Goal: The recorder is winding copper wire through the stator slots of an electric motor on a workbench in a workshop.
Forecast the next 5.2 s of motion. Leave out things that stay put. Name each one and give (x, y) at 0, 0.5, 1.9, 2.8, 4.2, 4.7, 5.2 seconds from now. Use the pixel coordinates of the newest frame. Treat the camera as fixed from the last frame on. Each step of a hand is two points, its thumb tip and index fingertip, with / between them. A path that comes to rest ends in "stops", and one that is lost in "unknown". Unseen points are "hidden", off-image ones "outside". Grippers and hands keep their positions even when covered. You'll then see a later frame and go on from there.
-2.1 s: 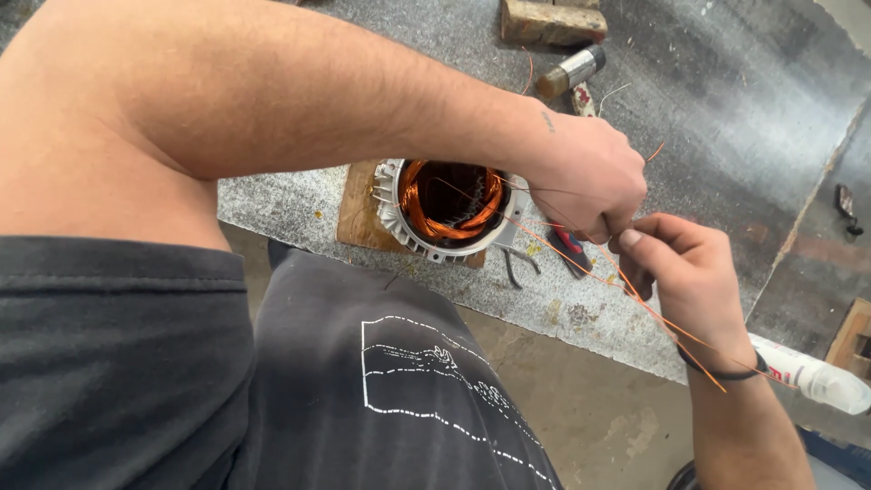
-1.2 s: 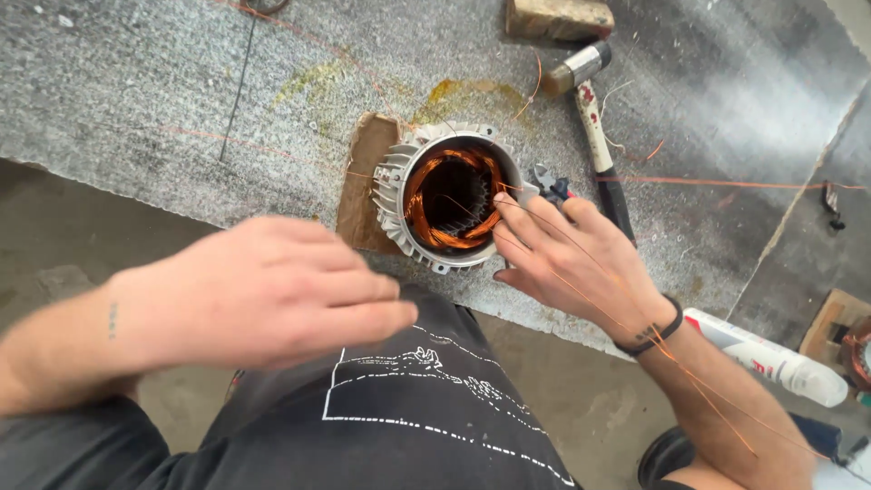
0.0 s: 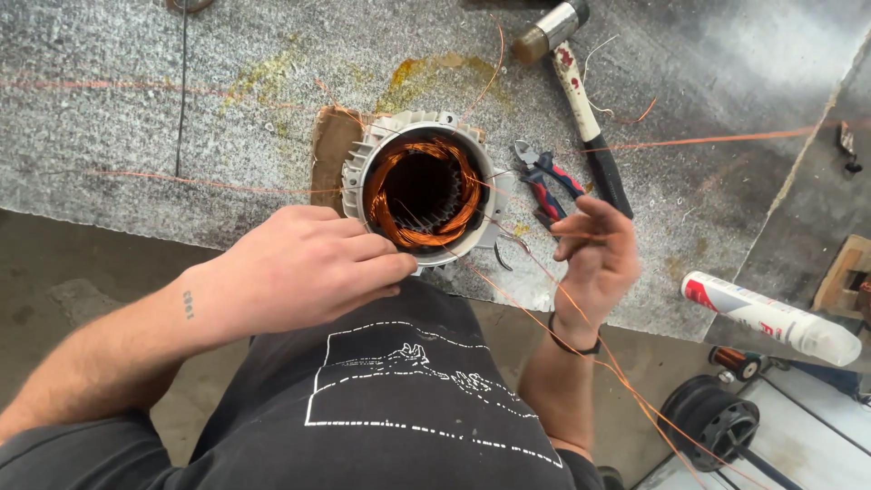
motor stator with copper windings: (422, 191) (420, 186) (447, 186) (451, 165) (450, 187) (462, 148) (465, 133)
square wooden board: (347, 177) (347, 177) (347, 177) (347, 177) (393, 184) (409, 172) (407, 171)
twisted pair of copper wire leads: (585, 316) (588, 330) (627, 322) (784, 92) stops
left hand: (388, 291)/(402, 263) (387, 287)/(402, 257) (384, 295)/(418, 257) (355, 212)/(350, 188) (358, 225)/(382, 138) (371, 256)/(374, 167) (380, 254)/(378, 171)
right hand: (576, 253)/(579, 205) (556, 243)/(556, 238) (596, 264)/(574, 234) (495, 243)/(507, 230) (499, 217)/(540, 191) (575, 279)/(587, 265) (445, 258)/(435, 236)

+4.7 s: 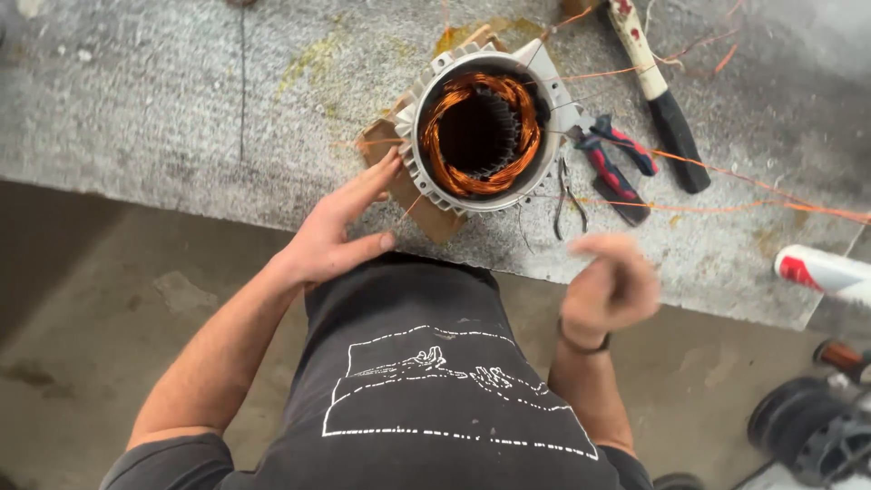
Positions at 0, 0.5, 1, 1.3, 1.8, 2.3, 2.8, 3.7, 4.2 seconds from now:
motor stator with copper windings: (479, 132) (484, 124) (472, 117) (480, 105) stops
square wooden board: (429, 161) (440, 197) (394, 174) (413, 144) stops
thin copper wire lead: hidden hidden (460, 226) (458, 231) (473, 223) (487, 216) stops
left hand: (392, 240)/(390, 153) (399, 236)/(394, 156) (411, 279)/(416, 198) (417, 314)/(436, 318) (323, 272)/(332, 241) (336, 69)/(341, 47) (253, 21)/(254, 23) (451, 66)/(459, 21) outside
right hand: (604, 258)/(614, 241) (464, 241)/(455, 221) (500, 219)/(490, 219) (492, 221)/(487, 220) (504, 235)/(502, 233) (506, 239)/(503, 236) (516, 232)/(515, 233) stops

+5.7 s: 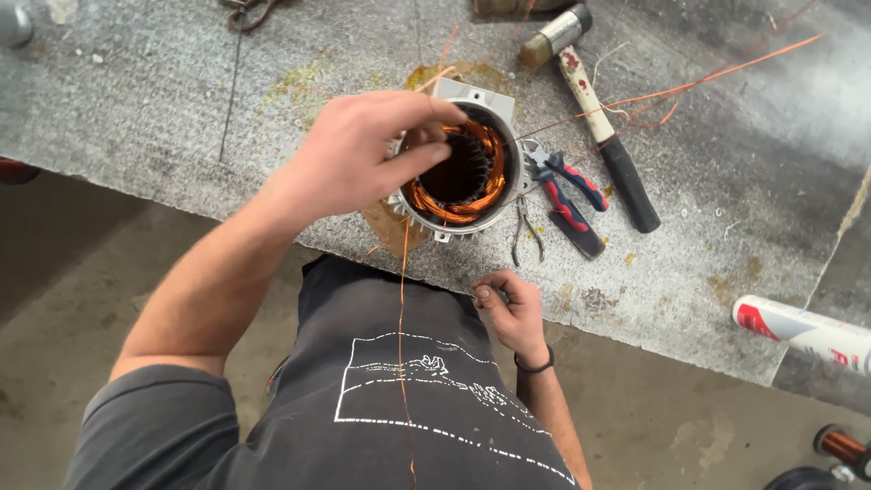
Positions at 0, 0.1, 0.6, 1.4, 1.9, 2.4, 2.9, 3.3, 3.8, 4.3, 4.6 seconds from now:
thin copper wire lead: (524, 27) (493, 84) (511, 49) (510, 46) (507, 46) (484, 47) (486, 51) (541, 63) (540, 59) (517, 53) (516, 52)
left hand: (442, 152)/(458, 121) (456, 143)/(463, 126) (489, 80)/(497, 72) (497, 73)/(500, 67) (493, 70)/(503, 59) (475, 79)/(488, 73) (483, 85)/(493, 80) (531, 93)/(541, 90) (530, 92)/(538, 85) (517, 89)/(518, 80) (505, 84)/(516, 79)
right hand: (482, 288)/(480, 288) (484, 287)/(483, 286) (484, 288)/(482, 288) (482, 287)/(482, 287) (480, 288)/(482, 288) (483, 289)/(485, 289) (490, 292)/(493, 288) (492, 301)/(484, 295) (494, 302)/(484, 297) (512, 278)/(514, 276) (495, 273)/(502, 264)

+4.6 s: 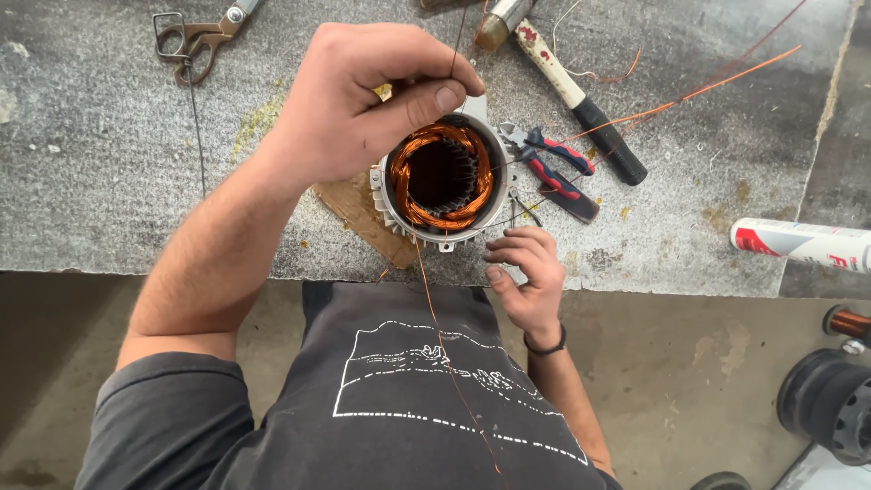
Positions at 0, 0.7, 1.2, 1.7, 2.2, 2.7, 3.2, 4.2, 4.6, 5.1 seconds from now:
thin copper wire lead: hidden hidden hidden hidden (462, 262) (508, 277) (534, 270) (558, 292) (551, 293) (549, 272)
thin copper wire lead: (455, 54) (431, 67) (467, 82) (459, 82) (498, 98) (512, 255) (543, 266) (556, 281) (546, 285) (549, 272)
left hand: (450, 93)/(460, 85) (446, 117)/(452, 112) (455, 164)/(454, 154) (450, 161)/(454, 148) (461, 163)/(467, 147) (471, 246)/(499, 243) (520, 265)/(534, 252) (539, 272)/(543, 256) (535, 280)/(538, 268) (535, 274)/(540, 260)
right hand: (485, 267)/(491, 256) (428, 270)/(443, 229) (435, 274)/(449, 234) (466, 273)/(475, 240) (477, 297)/(472, 274) (525, 305)/(511, 287) (548, 304)/(542, 289) (562, 313)/(573, 309) (560, 303)/(568, 332) (557, 274)/(567, 275)

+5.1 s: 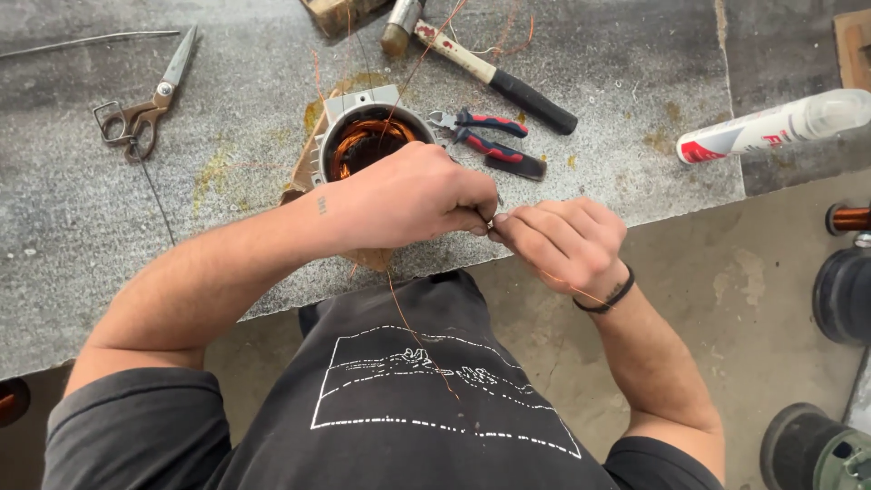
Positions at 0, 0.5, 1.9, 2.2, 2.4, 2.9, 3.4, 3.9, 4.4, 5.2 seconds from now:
motor stator with copper windings: (376, 143) (376, 143) (376, 143) (376, 143) (376, 143) (376, 143) (376, 143) (376, 143) (403, 159) (357, 183)
square wooden board: (308, 180) (308, 180) (308, 180) (308, 180) (308, 180) (308, 180) (308, 180) (308, 180) (355, 202) (324, 208)
thin copper wire lead: (493, 225) (508, 232) (519, 215) (520, 242) (523, 245) (528, 233) (525, 220) (525, 220) (525, 220) hidden
thin copper wire lead: (493, 225) (508, 232) (519, 215) (520, 242) (523, 245) (528, 233) (525, 220) (525, 220) (525, 220) hidden
left hand: (479, 230)/(480, 216) (478, 236)/(481, 225) (475, 225)/(494, 216) (484, 245)/(500, 232) (482, 246)/(504, 233) (491, 238)/(495, 227) (460, 232)/(486, 202) (284, 127)/(300, 118) (340, 150)/(345, 124) (312, 268)/(306, 242)
right hand: (504, 226)/(508, 221) (518, 243)/(513, 244) (534, 221)/(528, 213) (524, 250)/(523, 250) (530, 258)/(524, 251) (527, 240)/(535, 236) (554, 244)/(578, 212) (460, 275)/(477, 218) (464, 230)/(484, 180) (443, 123)/(430, 100)

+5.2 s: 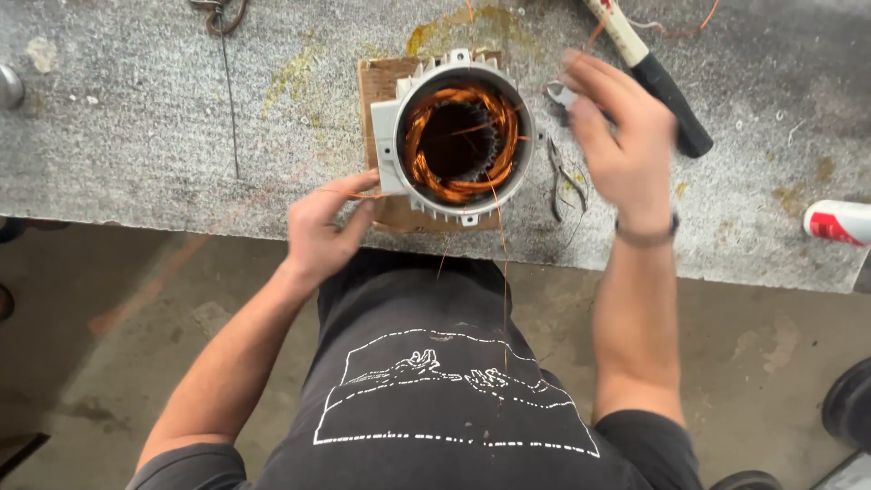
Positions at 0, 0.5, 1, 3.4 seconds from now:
left hand: (366, 201)/(369, 172) (333, 152)/(339, 142) (300, 138)/(307, 131) outside
right hand: (580, 101)/(576, 63) (444, 278)/(429, 267) (477, 332)/(504, 341) (486, 313)/(493, 311)

